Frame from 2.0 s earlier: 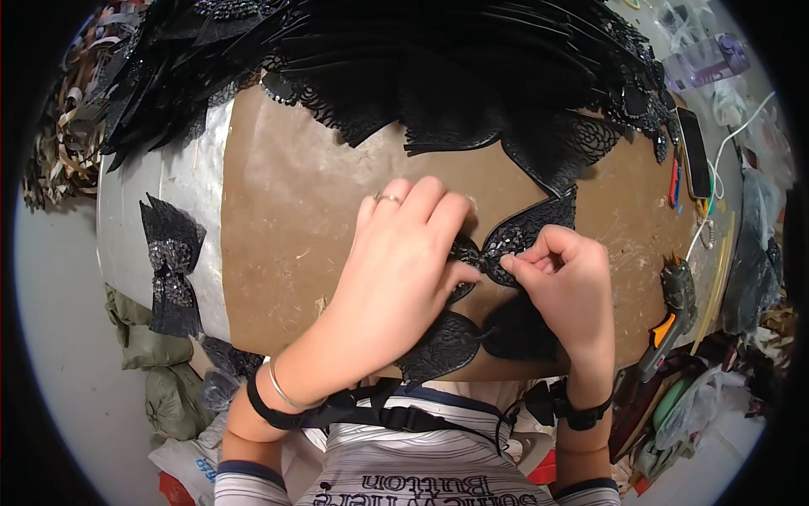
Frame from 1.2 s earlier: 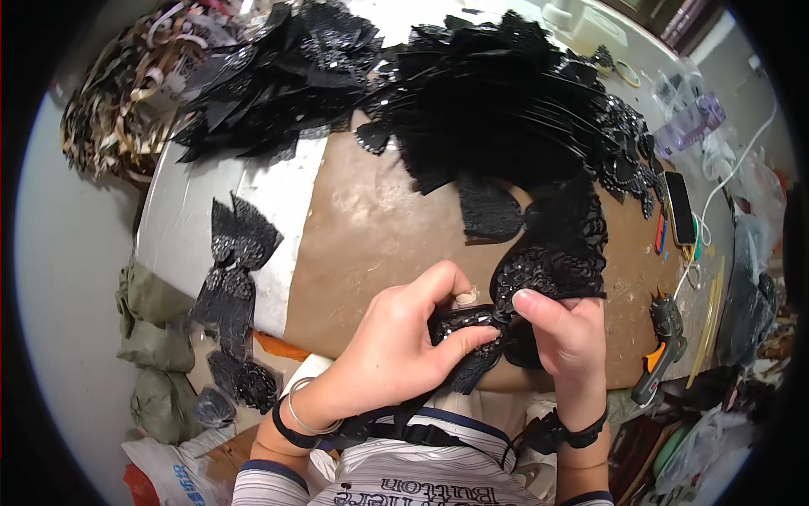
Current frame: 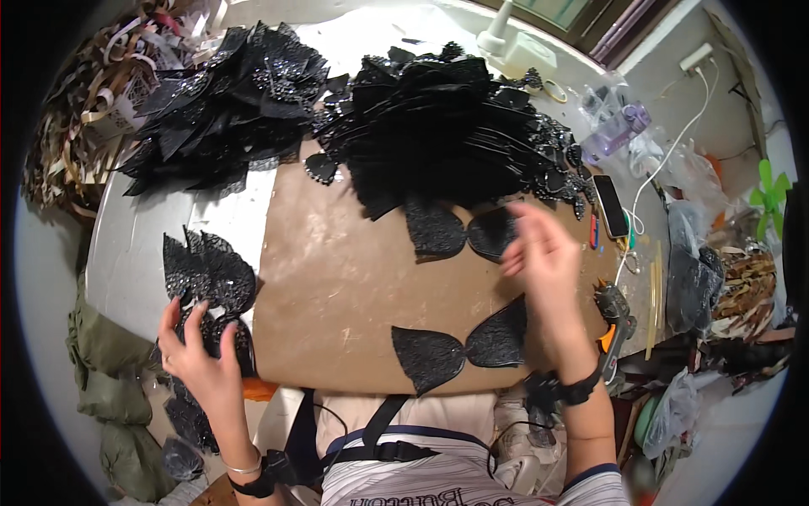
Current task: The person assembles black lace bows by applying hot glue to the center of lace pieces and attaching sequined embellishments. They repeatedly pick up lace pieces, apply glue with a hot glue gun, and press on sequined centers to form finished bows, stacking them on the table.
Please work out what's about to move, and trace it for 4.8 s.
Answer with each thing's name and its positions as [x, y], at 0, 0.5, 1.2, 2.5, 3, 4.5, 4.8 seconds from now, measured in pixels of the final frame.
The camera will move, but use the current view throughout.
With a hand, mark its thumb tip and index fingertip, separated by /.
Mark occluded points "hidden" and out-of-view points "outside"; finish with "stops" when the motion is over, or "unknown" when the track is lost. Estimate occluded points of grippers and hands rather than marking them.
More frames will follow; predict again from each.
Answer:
black lace bow piece: [465, 349] [465, 349] [465, 349] [477, 354] [490, 378] [325, 355] [244, 313]
sequined bow embellishment: hidden hidden [479, 375] [475, 355] [490, 377] [329, 353] [244, 312]
left hand: [226, 330]/[202, 306] [405, 355]/[422, 314] [460, 383]/[447, 364] [449, 368]/[457, 346] [472, 407]/[469, 370] [324, 375]/[305, 360] [260, 336]/[235, 311]
right hand: [521, 224]/[512, 215] [578, 203]/[581, 198] [497, 373]/[506, 361] [516, 370]/[526, 371] [495, 370]/[499, 346] [333, 339]/[332, 332] [389, 338]/[390, 285]

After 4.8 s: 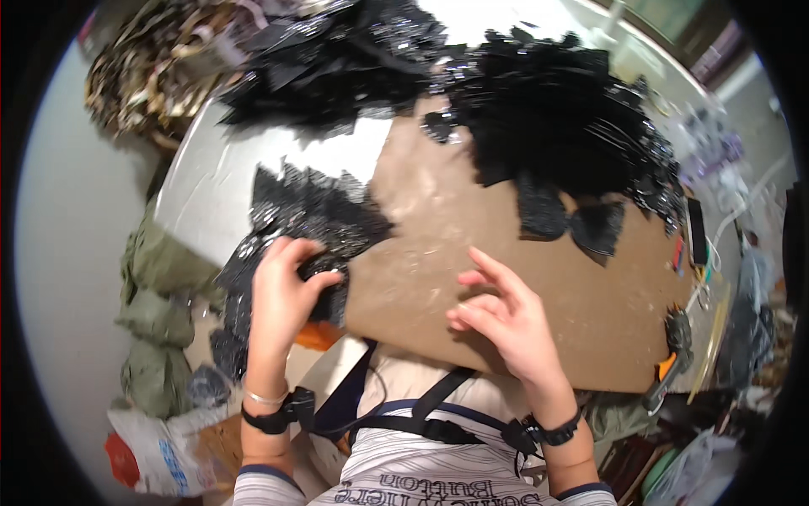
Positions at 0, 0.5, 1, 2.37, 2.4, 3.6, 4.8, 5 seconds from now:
black lace bow piece: [569, 221] [565, 222] [534, 190] [550, 345] [550, 345] [551, 336] stops
black lace bow piece: hidden hidden hidden [544, 286] [544, 286] [544, 269] stops
gray and orange hot glue gun: [678, 339] [673, 343] [668, 351] [595, 337] [595, 339] [601, 392] [638, 361] [650, 331]
yellowish glue stick: hidden hidden hidden hidden hidden hidden [718, 332] [739, 360]
left hand: [337, 284]/[317, 255] [543, 211]/[546, 198] [503, 177]/[509, 163] [497, 296]/[501, 267] [497, 296]/[501, 268] [507, 331]/[523, 315] [590, 437]/[608, 390] [595, 428]/[612, 373]
right hand: [472, 308]/[481, 256] [668, 360]/[675, 370] [662, 378]/[667, 381] [579, 390]/[589, 354] [580, 390]/[590, 355] [586, 437]/[590, 419] [697, 372]/[702, 370] [712, 373]/[715, 368]

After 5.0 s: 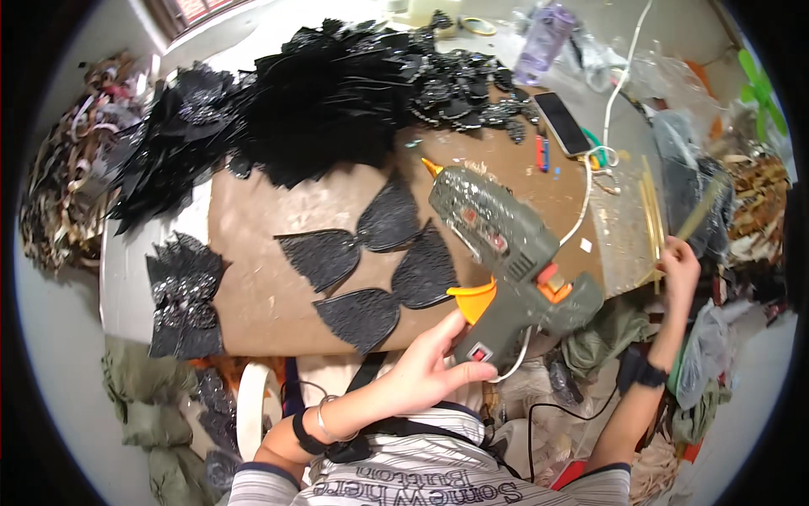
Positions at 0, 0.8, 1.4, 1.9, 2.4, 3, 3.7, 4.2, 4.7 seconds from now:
gray and orange hot glue gun: [508, 247] [443, 234] [515, 257] [496, 316] [483, 332] [498, 318] [546, 229] [535, 221] [535, 221]
yellowish glue stick: [693, 221] [609, 340] [582, 383] [609, 326] [597, 378] [623, 364] [619, 256] hidden hidden
left hand: [491, 376]/[488, 309] [467, 369]/[459, 297] [489, 395]/[486, 335] [336, 307]/[309, 279] [346, 315]/[310, 281] [344, 314]/[309, 284] [311, 295]/[292, 275] [298, 266]/[288, 245] [378, 274]/[389, 234]
right hand: [665, 250]/[667, 243] [606, 340]/[610, 313] [519, 354]/[513, 291] [508, 380]/[495, 343] [485, 377]/[482, 359] [502, 368]/[509, 353] [558, 268]/[543, 270] [488, 135]/[488, 118] [484, 215]/[480, 209]

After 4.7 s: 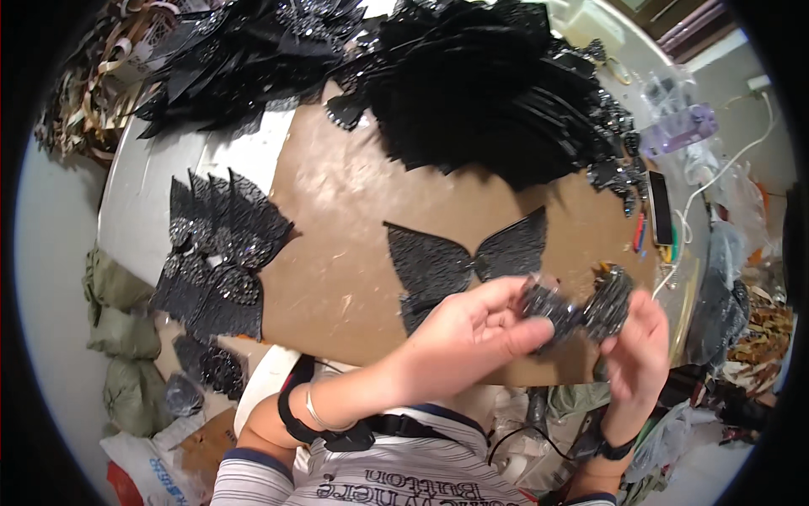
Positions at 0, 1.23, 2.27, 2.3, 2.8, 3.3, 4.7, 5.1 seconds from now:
black lace bow piece: [473, 261] [474, 267] [443, 314] [435, 317] [300, 305] [263, 279] [268, 269] [268, 269]
sequined bow embellishment: [578, 312] [474, 268] [444, 312] [437, 314] [302, 305] [263, 279] [269, 270] [269, 270]
left hand: [521, 335]/[530, 286] [449, 261]/[454, 218] [421, 344]/[419, 309] [413, 345]/[410, 312] [296, 327]/[285, 310] [262, 300]/[238, 275] [470, 334]/[452, 303] [463, 332]/[451, 307]
right hand: [628, 316]/[621, 303] [493, 257]/[524, 260] [461, 308]/[461, 285] [452, 310]/[452, 289] [313, 291]/[307, 278] [500, 231]/[505, 230] [503, 326]/[513, 313] [503, 321]/[517, 307]

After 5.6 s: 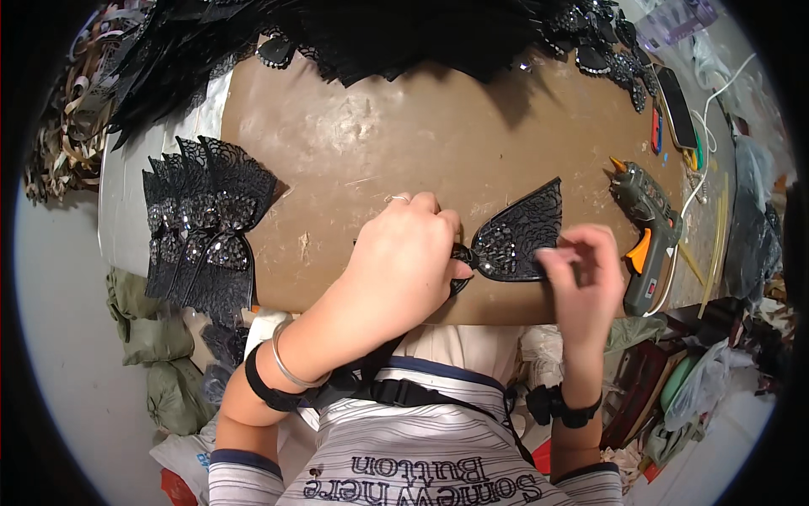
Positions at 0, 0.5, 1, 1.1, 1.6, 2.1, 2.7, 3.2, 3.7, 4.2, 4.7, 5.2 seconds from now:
black lace bow piece: [471, 257] [490, 299] [477, 317] [469, 315] [421, 299] [288, 253] [252, 238] [236, 234] [247, 240] stops
black lace bow piece: hidden hidden hidden hidden hidden hidden hidden hidden [489, 201] [473, 282] stops
black lace bow piece: hidden hidden hidden hidden hidden hidden hidden hidden [467, 99] [430, 89] [465, 102] [494, 170]
sequined bow embellishment: [474, 257] [490, 298] [481, 314] [472, 312] [423, 297] [293, 251] [254, 238] [237, 233] [247, 240] stops
gray and orange hot glue gun: [650, 211] [650, 211] [650, 211] [650, 211] [650, 211] [650, 211] [650, 211] [650, 211] [650, 211] [650, 205] [697, 230] [712, 316]
left hand: [456, 264]/[448, 235] [476, 324]/[450, 300] [458, 353]/[449, 327] [452, 348]/[447, 330] [403, 328]/[402, 306] [273, 285]/[260, 263] [251, 263]/[229, 250] [240, 267]/[218, 242] [482, 208]/[474, 156] [478, 121]/[474, 102] [517, 116]/[509, 98] [523, 179]/[519, 135]
right hand: [546, 254]/[563, 245] [513, 295]/[512, 246] [493, 308]/[500, 277] [485, 306]/[492, 265] [440, 322]/[421, 283] [300, 245]/[301, 224] [351, 158]/[359, 108] [471, 67]/[447, 42] [533, 225]/[512, 178] [641, 263]/[656, 252] [680, 268]/[692, 255] [728, 343]/[727, 282]

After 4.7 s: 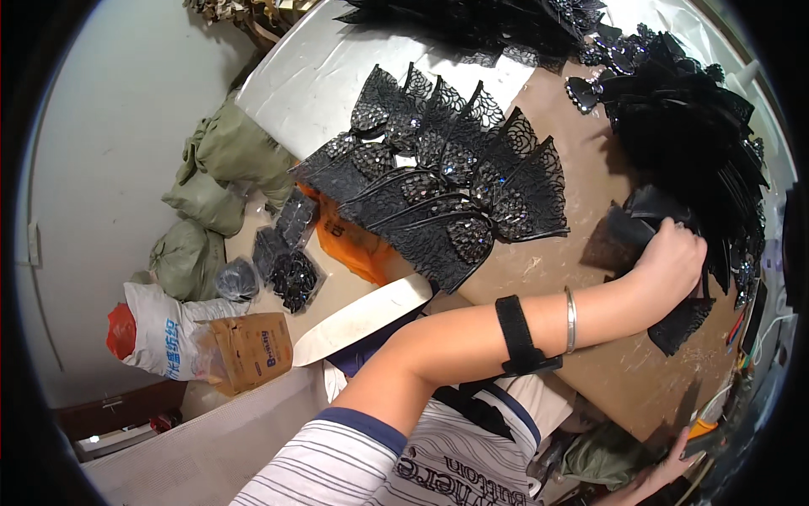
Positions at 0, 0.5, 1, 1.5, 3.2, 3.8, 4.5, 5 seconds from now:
black lace bow piece: [664, 320] [664, 320] [664, 320] [664, 320] [664, 320] [664, 320] [605, 362] [599, 359]
black lace bow piece: [657, 234] [643, 292] [642, 299] stops
gray and orange hot glue gun: [714, 411] [695, 470] [691, 490] [690, 418] [649, 380] [655, 383] [610, 438] [600, 438]
yellowish glue stick: hidden hidden hidden hidden [693, 496] [689, 499] outside outside
left hand: [681, 268]/[683, 252] [656, 310]/[672, 280] [664, 304]/[670, 287] [583, 353]/[627, 298] [572, 316]/[593, 296] [570, 316]/[591, 295] [560, 363]/[575, 352] outside
right hand: [690, 431]/[700, 427] [696, 489]/[717, 451] [673, 500]/[698, 476] [636, 466]/[663, 431] [614, 423]/[632, 405] [620, 423]/[637, 408] [568, 478]/[586, 460] [561, 474]/[579, 457]

